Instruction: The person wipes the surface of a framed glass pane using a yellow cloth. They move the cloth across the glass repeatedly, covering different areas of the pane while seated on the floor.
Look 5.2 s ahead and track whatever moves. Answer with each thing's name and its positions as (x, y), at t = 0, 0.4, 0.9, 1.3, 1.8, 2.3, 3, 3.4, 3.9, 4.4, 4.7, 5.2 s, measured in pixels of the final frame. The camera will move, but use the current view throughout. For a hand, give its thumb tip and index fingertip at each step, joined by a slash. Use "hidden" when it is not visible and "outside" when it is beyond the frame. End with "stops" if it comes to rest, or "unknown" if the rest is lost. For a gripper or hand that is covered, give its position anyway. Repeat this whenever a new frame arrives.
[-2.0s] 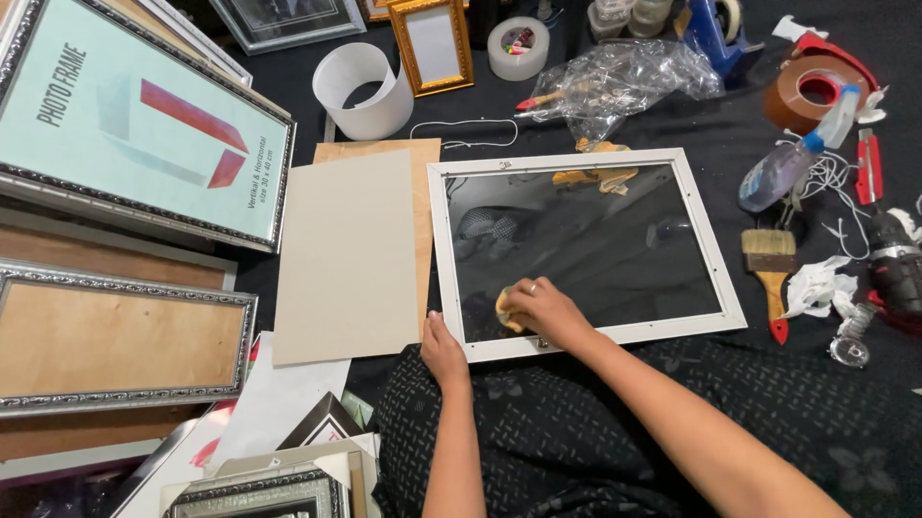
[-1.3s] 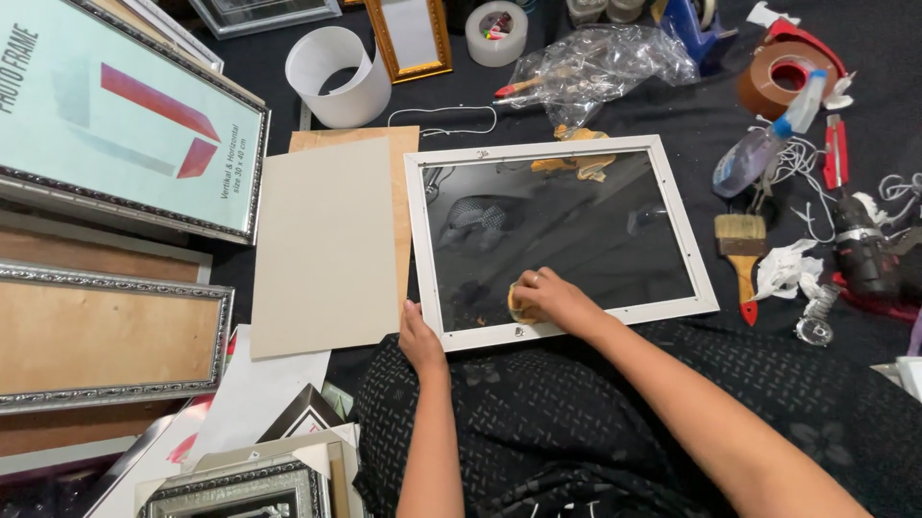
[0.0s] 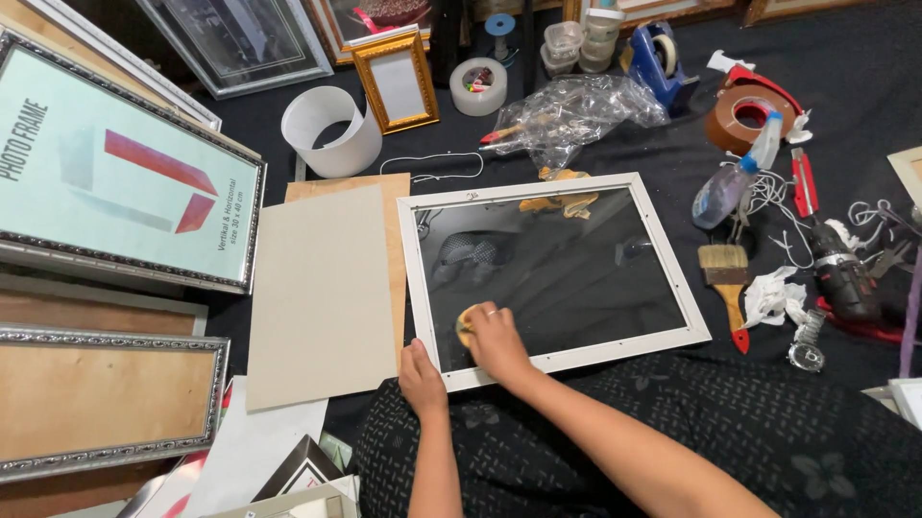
yellow wiping cloth: (468, 325) (486, 305) (658, 266) (564, 266) (439, 297) (427, 221) (637, 219) (497, 274) (612, 281) (598, 305) stops
white frame with glass pane: (547, 276) (548, 271) (541, 273) (547, 271) (544, 267) (548, 269) (544, 271) (549, 270) (547, 268) (545, 266) (543, 268) (560, 261)
left hand: (413, 341)/(427, 352) (411, 342)/(426, 357) (407, 344)/(420, 345) (410, 337)/(427, 354) (410, 338)/(427, 358) (416, 342)/(428, 354) (416, 342)/(426, 352) (417, 340)/(426, 351) (421, 335)/(426, 338) (425, 331)/(413, 327) (426, 332)/(410, 333) (435, 314)/(419, 313)
right hand: (471, 336)/(468, 321) (496, 315)/(479, 302) (659, 276)/(658, 252) (563, 277)/(560, 256) (442, 307)/(441, 298) (432, 226)/(423, 218) (636, 229)/(635, 211) (501, 294)/(490, 269) (617, 295)/(607, 276) (635, 301)/(629, 273) (689, 301)/(698, 297) (690, 282)/(705, 302)

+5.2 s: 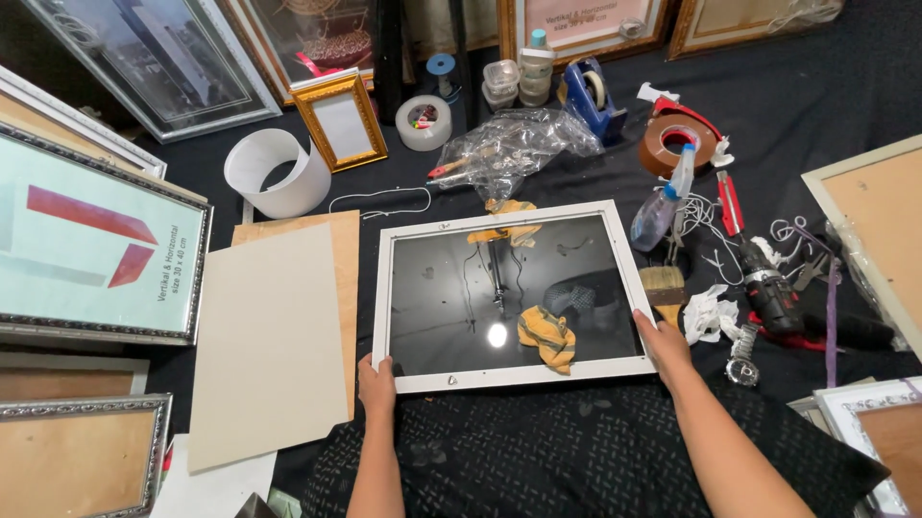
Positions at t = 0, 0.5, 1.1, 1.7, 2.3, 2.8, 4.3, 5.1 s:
yellow wiping cloth: (547, 337) (547, 337) (552, 344) (470, 334) (630, 332) (585, 326) (418, 335) (436, 354)
white frame with glass pane: (509, 295) (526, 289) stops
left hand: (386, 356)/(372, 356) (407, 353)/(380, 353) (560, 349)/(550, 321) (478, 347)/(471, 325) (643, 349)/(645, 341) (596, 344)/(597, 318) (421, 350)/(422, 336) (437, 364)/(440, 350)
right hand: (631, 311)/(650, 328) (636, 323)/(660, 327) (637, 330)/(653, 337) (633, 327)/(647, 333) (670, 303)/(665, 312) (662, 298)/(644, 315) (665, 298)/(648, 314) (653, 294)/(649, 314)

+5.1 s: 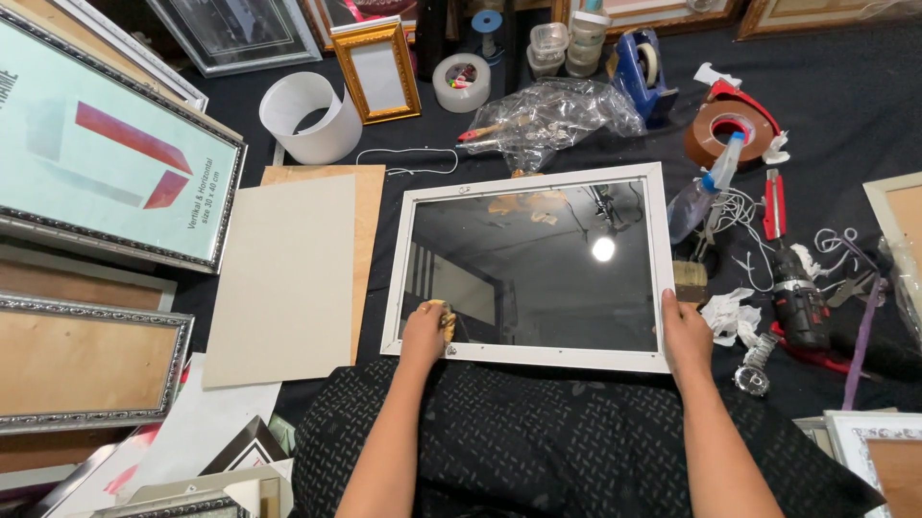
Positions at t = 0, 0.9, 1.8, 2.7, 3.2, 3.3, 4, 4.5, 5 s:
yellow wiping cloth: (439, 319) (523, 322) (525, 321) (605, 281) (542, 262) (494, 263) (552, 240) (554, 236) (414, 244)
left hand: (438, 328)/(443, 315) (524, 342)/(531, 328) (530, 334)/(532, 321) (609, 295)/(612, 268) (550, 279)/(552, 264) (497, 280)/(502, 264) (563, 252)/(567, 239) (561, 252)/(563, 237) (410, 257)/(413, 236)

